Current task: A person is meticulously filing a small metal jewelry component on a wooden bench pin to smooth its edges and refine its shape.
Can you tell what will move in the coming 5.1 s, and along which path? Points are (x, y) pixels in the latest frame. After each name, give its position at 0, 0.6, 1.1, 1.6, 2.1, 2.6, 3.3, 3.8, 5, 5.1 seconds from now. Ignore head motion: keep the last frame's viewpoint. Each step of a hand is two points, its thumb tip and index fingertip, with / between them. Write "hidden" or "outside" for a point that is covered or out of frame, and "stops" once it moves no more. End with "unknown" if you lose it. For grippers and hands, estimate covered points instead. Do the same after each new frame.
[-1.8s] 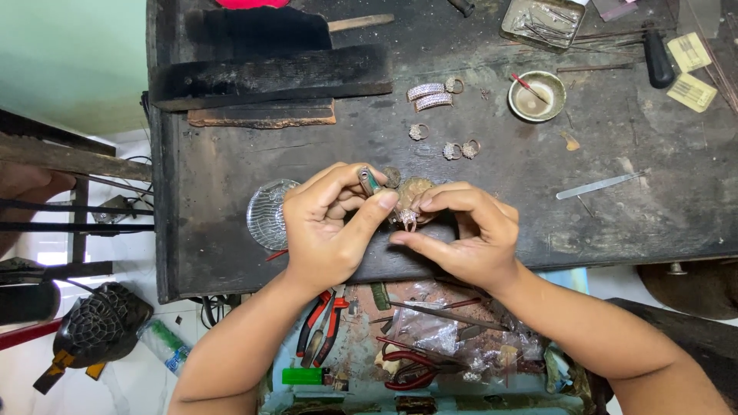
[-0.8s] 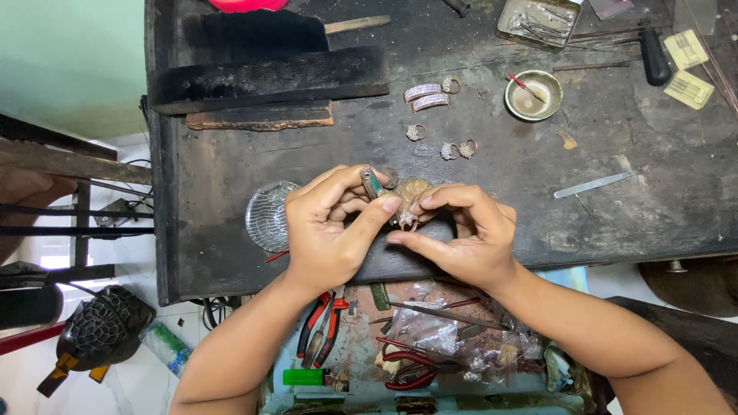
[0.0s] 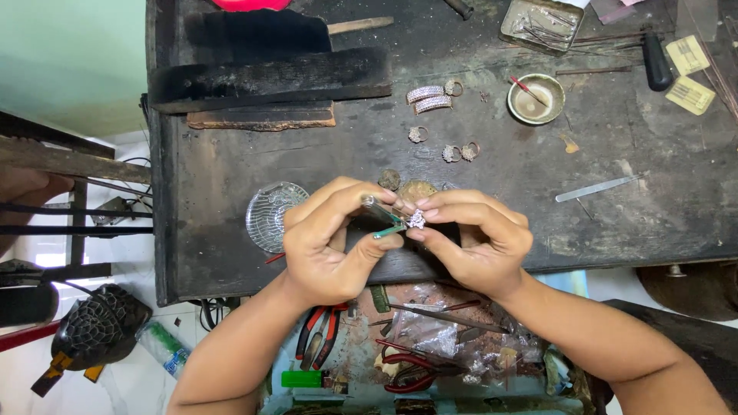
silver ring with star-shaped setting: (416, 219) (413, 216) (409, 215) (407, 215) (411, 212) (410, 213) (409, 213) (408, 214) (445, 260) (446, 257)
steel nail clipper with green lever: (386, 216) (386, 205) (381, 194) (377, 194) (376, 192) (380, 192) (381, 193) (380, 193) (397, 197) (397, 197)
left hand: (401, 233)/(389, 199) (399, 215)/(390, 192) (393, 200)/(386, 180) (383, 189)/(384, 185) (385, 195)/(380, 176) (391, 200)/(382, 177) (396, 197)/(387, 177) (393, 194)/(388, 181) (408, 204)/(404, 184) (408, 204)/(403, 182)
right hand: (412, 227)/(427, 218) (409, 223)/(423, 213) (404, 219)/(416, 211) (403, 221)/(416, 211) (407, 218)/(422, 207) (405, 220)/(422, 208) (402, 220)/(418, 211) (403, 219)/(417, 212) (464, 268)/(454, 260) (467, 273)/(457, 252)

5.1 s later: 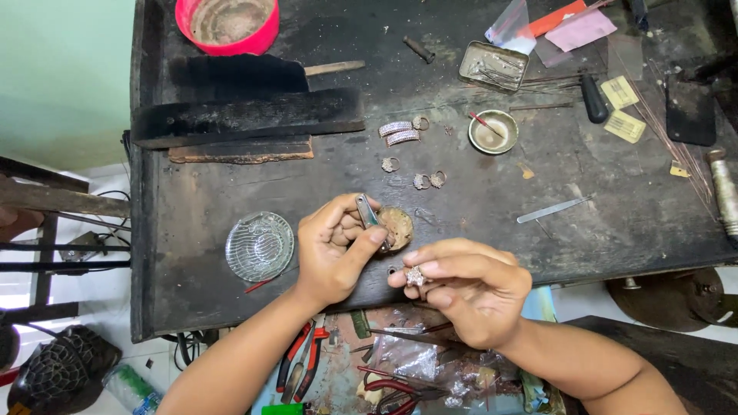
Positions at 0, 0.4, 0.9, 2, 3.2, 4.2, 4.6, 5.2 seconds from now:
silver ring with star-shaped setting: (415, 277) (424, 284) (431, 283) (404, 259) (392, 252) stops
steel nail clipper with green lever: (371, 222) (372, 221) (372, 220) (348, 235) stops
left hand: (381, 229)/(377, 209) (382, 227)/(378, 207) (383, 227)/(378, 207) (352, 252)/(343, 220) (365, 243)/(352, 217) (356, 234)/(351, 227) (359, 239)/(350, 224) (362, 239)/(353, 224)
right hand: (434, 290)/(425, 271) (436, 298)/(437, 274) (446, 292)/(444, 267) (409, 275)/(415, 247) (400, 264)/(402, 239) (394, 266)/(398, 244) stops

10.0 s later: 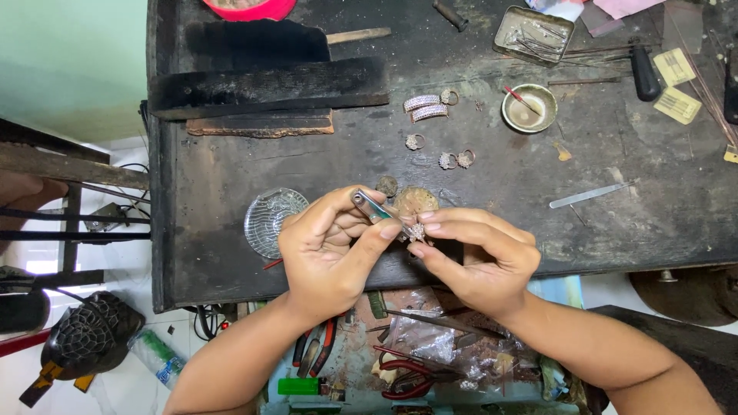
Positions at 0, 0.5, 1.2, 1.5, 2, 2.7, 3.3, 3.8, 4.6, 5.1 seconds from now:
right hand: (412, 245)/(432, 231) (408, 248)/(428, 232) (405, 252)/(429, 235) (404, 252)/(433, 231) (403, 254)/(429, 234) (401, 256)/(426, 236) (408, 244)/(434, 231) (407, 245)/(430, 238) (406, 247)/(424, 240) (419, 246)/(431, 230)

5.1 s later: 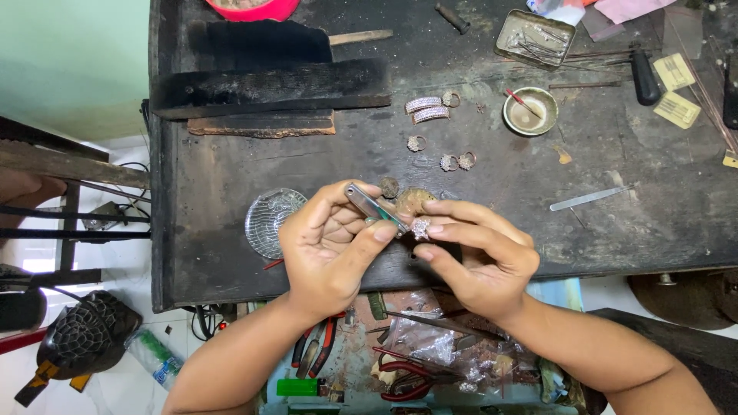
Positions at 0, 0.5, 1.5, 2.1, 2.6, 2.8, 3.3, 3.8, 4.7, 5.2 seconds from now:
steel nail clipper with green lever: (377, 209) (383, 215) (385, 213) (381, 213) (378, 218) (379, 220) (384, 225) (378, 216) (383, 217) (385, 214)
left hand: (388, 227)/(376, 195) (393, 229)/(382, 203) (394, 225)/(383, 199) (395, 222)/(384, 201) (389, 220)/(383, 209) (387, 218)/(382, 211) (395, 229)/(386, 215) (388, 227)/(379, 204) stops
right hand: (419, 247)/(432, 231) (418, 247)/(437, 229) (406, 255)/(435, 234) (406, 253)/(431, 233) (402, 257)/(428, 237) (402, 257)/(428, 237) (407, 249)/(430, 233) (412, 250)/(438, 233) (409, 256)/(436, 238) (407, 255)/(435, 236)

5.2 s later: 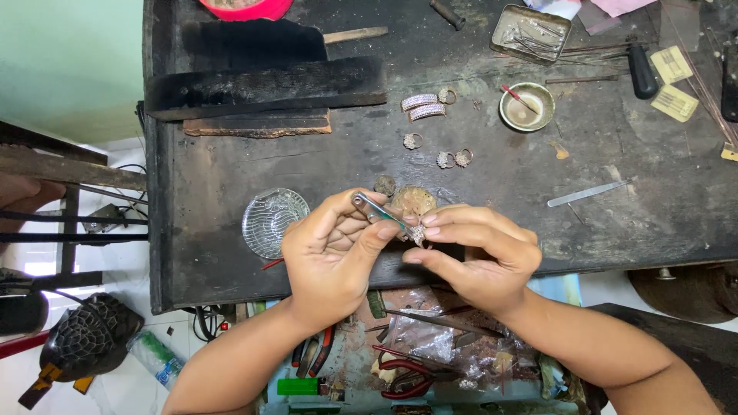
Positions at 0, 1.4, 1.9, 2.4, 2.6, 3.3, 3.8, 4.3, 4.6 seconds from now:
silver ring with star-shaped setting: (417, 234) (413, 232) (435, 219) (445, 202) (443, 200) (444, 209) (452, 212) (465, 203) (465, 203)
steel nail clipper with green lever: (381, 213) (378, 228) (378, 265) (384, 257) (384, 257) (384, 257) (384, 257) hidden hidden
small red-handled pliers: (411, 378) (411, 378) (411, 378) (411, 378) (424, 386) hidden hidden (446, 261) (441, 268)
left hand: (391, 226)/(380, 201) (394, 226)/(381, 225) (394, 290)/(381, 256) (399, 335)/(403, 336) (413, 364)/(414, 361) (425, 398)/(427, 378) (418, 402)/(417, 392) (432, 243)/(452, 224) (439, 271)/(451, 213)
right hand: (404, 254)/(431, 235) (404, 248)/(427, 231) (434, 231)/(451, 212) (447, 211)/(453, 197) (443, 205)/(449, 195) (443, 220)/(452, 201) (447, 225)/(464, 200) (461, 212)/(476, 198) (464, 211)/(476, 201)

